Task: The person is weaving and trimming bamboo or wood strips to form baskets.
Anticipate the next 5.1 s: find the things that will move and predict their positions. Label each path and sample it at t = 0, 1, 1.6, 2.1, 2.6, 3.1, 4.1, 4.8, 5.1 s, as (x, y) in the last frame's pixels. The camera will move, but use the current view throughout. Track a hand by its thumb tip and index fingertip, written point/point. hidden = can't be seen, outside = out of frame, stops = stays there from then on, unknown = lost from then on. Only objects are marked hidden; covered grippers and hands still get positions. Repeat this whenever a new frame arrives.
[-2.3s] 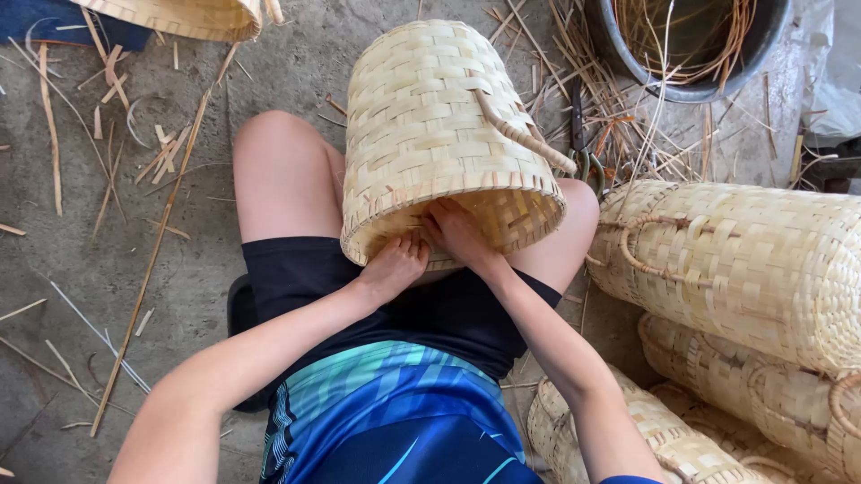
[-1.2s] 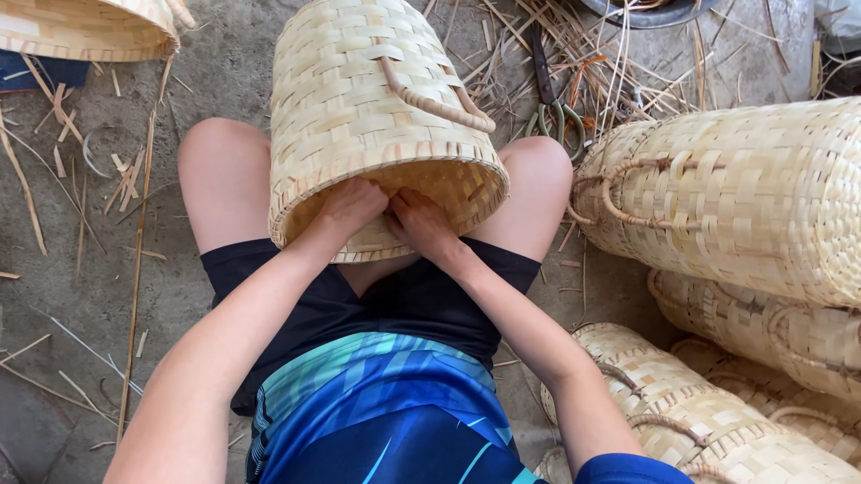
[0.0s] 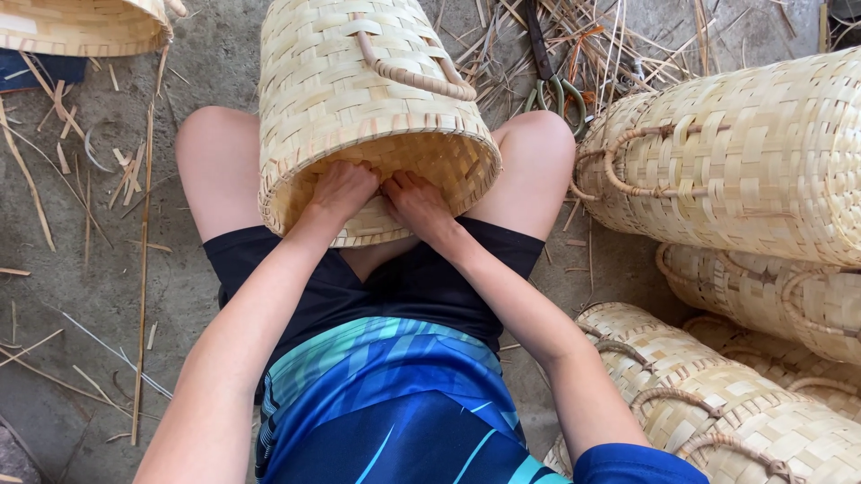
woven bamboo basket with handles: (370, 108) (370, 105) (370, 105) (373, 106) (373, 103) (364, 102) (324, 7) outside outside
left hand: (353, 186)/(352, 193) (352, 185)/(355, 190) (356, 180)/(359, 184) (357, 178)/(359, 181) (368, 202)/(366, 207) (379, 238)/(375, 193) (355, 165)/(358, 151) outside outside
right hand: (387, 197)/(391, 190) (386, 193)/(389, 188) (388, 192)/(390, 186) (387, 186)/(390, 180) (371, 171)/(381, 168) (374, 171)/(374, 143) (462, 65)/(447, 62) (511, 107)/(512, 102) (462, 98)/(465, 96)

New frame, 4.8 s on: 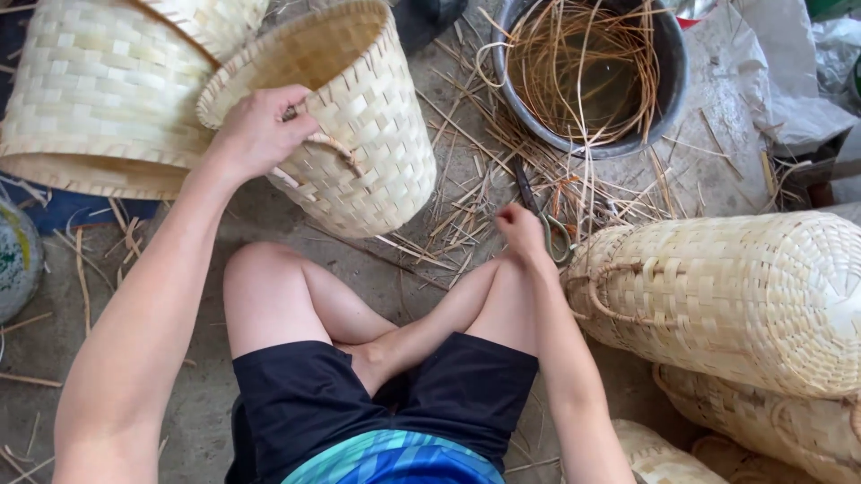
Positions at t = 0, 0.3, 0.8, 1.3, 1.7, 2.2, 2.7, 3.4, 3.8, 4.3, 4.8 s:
woven bamboo basket with handles: (330, 118) (302, 40) (325, 45) stops
long thin pale binding strip: (587, 141) (587, 141) (587, 141) (578, 141) (471, 159) (427, 250) (439, 242) (337, 221) (407, 230) (373, 258) (205, 271)
thin metal lacing needle: hidden hidden hidden hidden hidden (491, 253) (675, 248) hidden hidden hidden hidden
left hand: (314, 117)/(314, 110) (332, 129)/(338, 117) (335, 189)/(339, 168) (387, 243)/(395, 228) (412, 252)/(422, 231) (394, 251)/(394, 247) (279, 266)/(288, 254) (18, 305)/(24, 295) (282, 297)/(279, 283) (260, 212)/(266, 193) (125, 153)/(127, 132)
right hand: (497, 216)/(499, 212) (455, 209)/(458, 207) (550, 192)/(554, 181) (566, 211)/(588, 212) (430, 297)/(425, 312) (458, 253)/(439, 242) (645, 219)/(633, 223) (643, 173)/(666, 165) (318, 295)/(307, 269) (531, 191)/(532, 189) (525, 243)/(547, 229)

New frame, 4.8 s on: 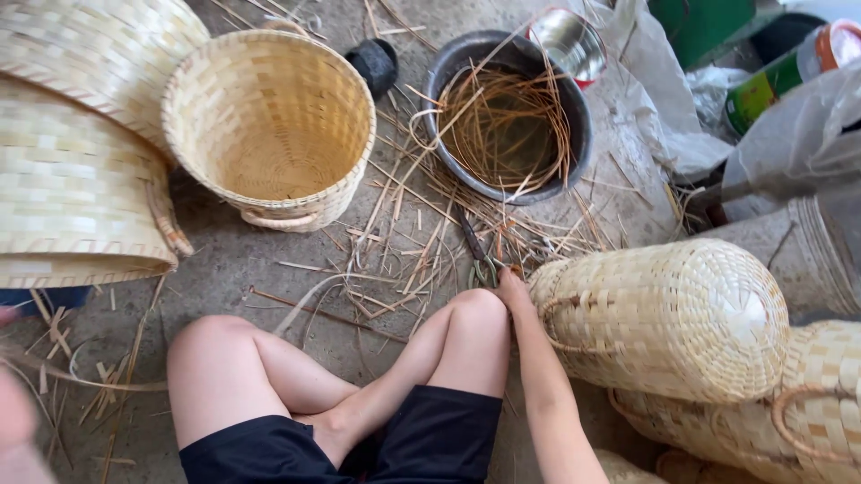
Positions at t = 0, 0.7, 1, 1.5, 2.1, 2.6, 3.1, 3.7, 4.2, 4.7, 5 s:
green-handled scissors: (479, 255) (445, 321) (390, 344) (403, 333) (464, 245) (459, 260) stops
long thin pale binding strip: (148, 386) (297, 398) (318, 418) (316, 427) (317, 460) outside (343, 365) (334, 355) (329, 363) (330, 362) (343, 359)
thin metal lacing needle: hidden hidden hidden hidden hidden (498, 217) (385, 321) (377, 325) (371, 334) (374, 334) (380, 334)
left hand: (56, 271)/(58, 249) (299, 298)/(295, 273) (304, 296)/(303, 280) (328, 295)/(327, 290) (283, 318)/(299, 317) (266, 390)/(283, 382) (334, 364)/(346, 341) (336, 369)/(346, 352) (339, 371)/(324, 337) (342, 372)/(351, 365) (340, 373)/(353, 366)
right hand: (483, 289)/(502, 273) (443, 338)/(451, 316) (400, 373)/(403, 332) (421, 358)/(421, 328) (473, 268)/(488, 266) (491, 243)/(484, 233) (375, 334)/(358, 305) (372, 335)/(373, 316) (365, 340)/(363, 325) (369, 343)/(365, 329) (373, 343)/(369, 332)

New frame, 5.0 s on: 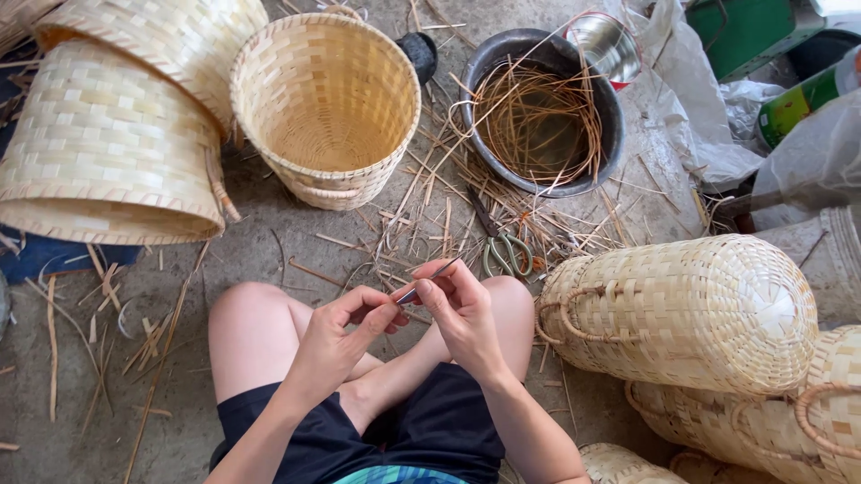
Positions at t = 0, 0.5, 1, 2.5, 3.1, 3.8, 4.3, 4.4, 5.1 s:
woven bamboo basket with handles: (326, 108) (326, 108) (326, 108) (326, 108) (310, 115) (373, 238) (387, 248) (389, 251) (383, 243)
long thin pale binding strip: (393, 298) (396, 278) hidden (570, 214) (562, 140) (507, 139) (497, 114) (474, 95) (379, 178)
thin metal lacing needle: (426, 281) (431, 280) outside (618, 178) (675, 165) (452, 220) (423, 198) (421, 195) hidden
left hand: (389, 312)/(398, 310) (403, 304)/(413, 300) (357, 203)/(351, 165) (304, 222)/(296, 163) (291, 206)/(292, 180) (309, 197)/(314, 206) (347, 236)/(363, 235) (363, 242)/(377, 240) (379, 230)/(401, 222)
right hand: (420, 288)/(416, 279) (451, 269)/(436, 262) outside (622, 166)/(610, 166) (697, 161)/(695, 150) (451, 224)/(443, 221) (410, 220)/(413, 213) (412, 228)/(418, 220) (387, 274)/(398, 258)

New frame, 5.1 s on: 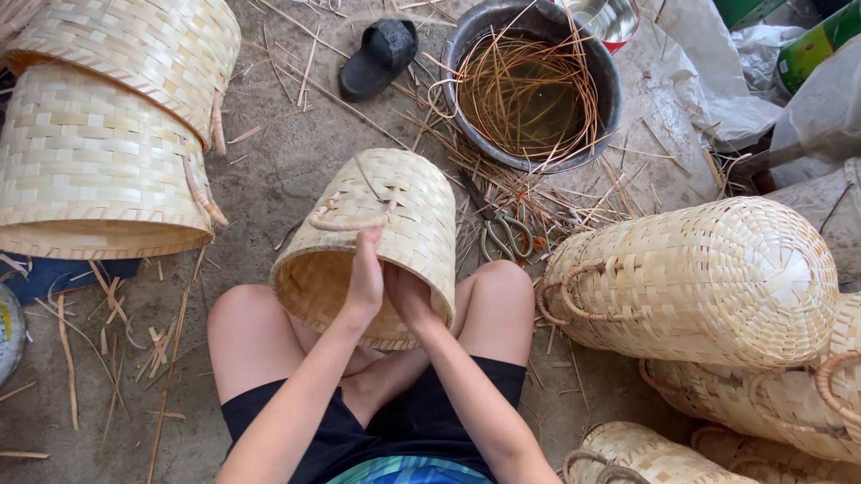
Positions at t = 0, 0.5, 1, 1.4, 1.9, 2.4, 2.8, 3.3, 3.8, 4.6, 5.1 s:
woven bamboo basket with handles: (370, 245) (371, 256) (355, 255) (376, 256) (387, 254) (386, 243) (385, 237) (384, 236) (375, 244) (363, 251) (369, 254)
long thin pale binding strip: (366, 177) (379, 124) (411, 335) (385, 401) (341, 416) (340, 405) (337, 398) (338, 400) (343, 409) (354, 401) (364, 408)
left hand: (369, 230)/(393, 219) (391, 225)/(404, 218) (349, 197)/(374, 196) (369, 236)/(393, 238) (337, 247)/(362, 248) (341, 240)/(357, 245) (339, 241)/(353, 248) (339, 239)/(354, 244) (341, 240)/(365, 244) (327, 247)/(380, 241) (391, 263)/(396, 250)
right hand: (386, 272)/(395, 255) (409, 251)/(411, 231) (429, 401)/(415, 391) (505, 294)/(493, 286) (430, 255)/(418, 229) (391, 246)/(395, 239) (387, 248)/(391, 241) (383, 246)/(391, 239) (387, 247)/(393, 243) (399, 246)/(409, 245) (406, 255)/(413, 250)

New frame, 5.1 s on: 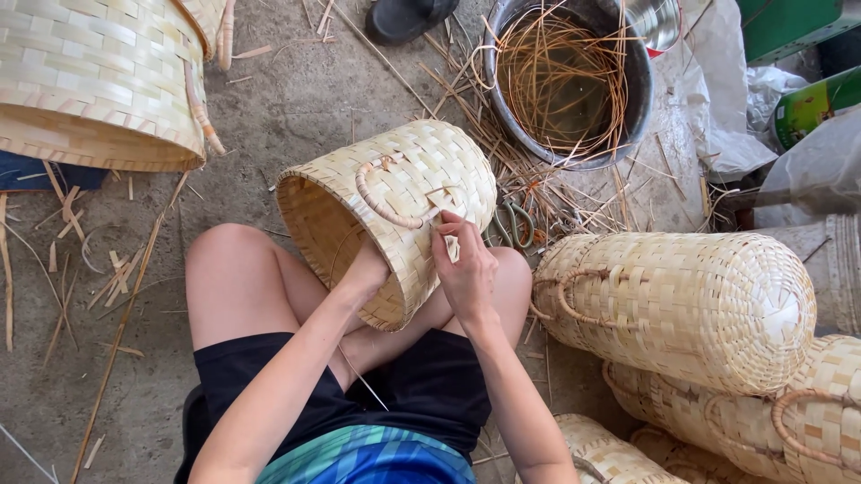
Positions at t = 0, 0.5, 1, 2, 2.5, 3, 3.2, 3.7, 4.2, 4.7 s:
woven bamboo basket with handles: (386, 219) (386, 217) (389, 214) (390, 215) (394, 215) (410, 205) (429, 198) (374, 167) (348, 222) (361, 218)
long thin pale binding strip: (361, 379) (362, 379) (365, 379) (361, 380) (367, 380) (362, 371) (360, 368) (370, 385) (544, 316) (415, 167)
left hand: (408, 234)/(412, 220) (414, 236)/(417, 220) (415, 234)/(421, 227) (402, 247)/(401, 232) (359, 229)/(395, 219) (414, 249)/(425, 228) (425, 274)/(432, 244) (400, 229)/(399, 198) (361, 99)/(367, 110) (373, 93)/(377, 110)
right hand: (436, 233)/(445, 230) (442, 235)/(449, 230) (441, 236)/(449, 229) (427, 222)/(434, 214) (428, 220)/(431, 208) (387, 309)/(393, 289) (389, 269)/(392, 246) (400, 310)/(377, 300) (692, 443)/(694, 449) (421, 190)/(419, 185)

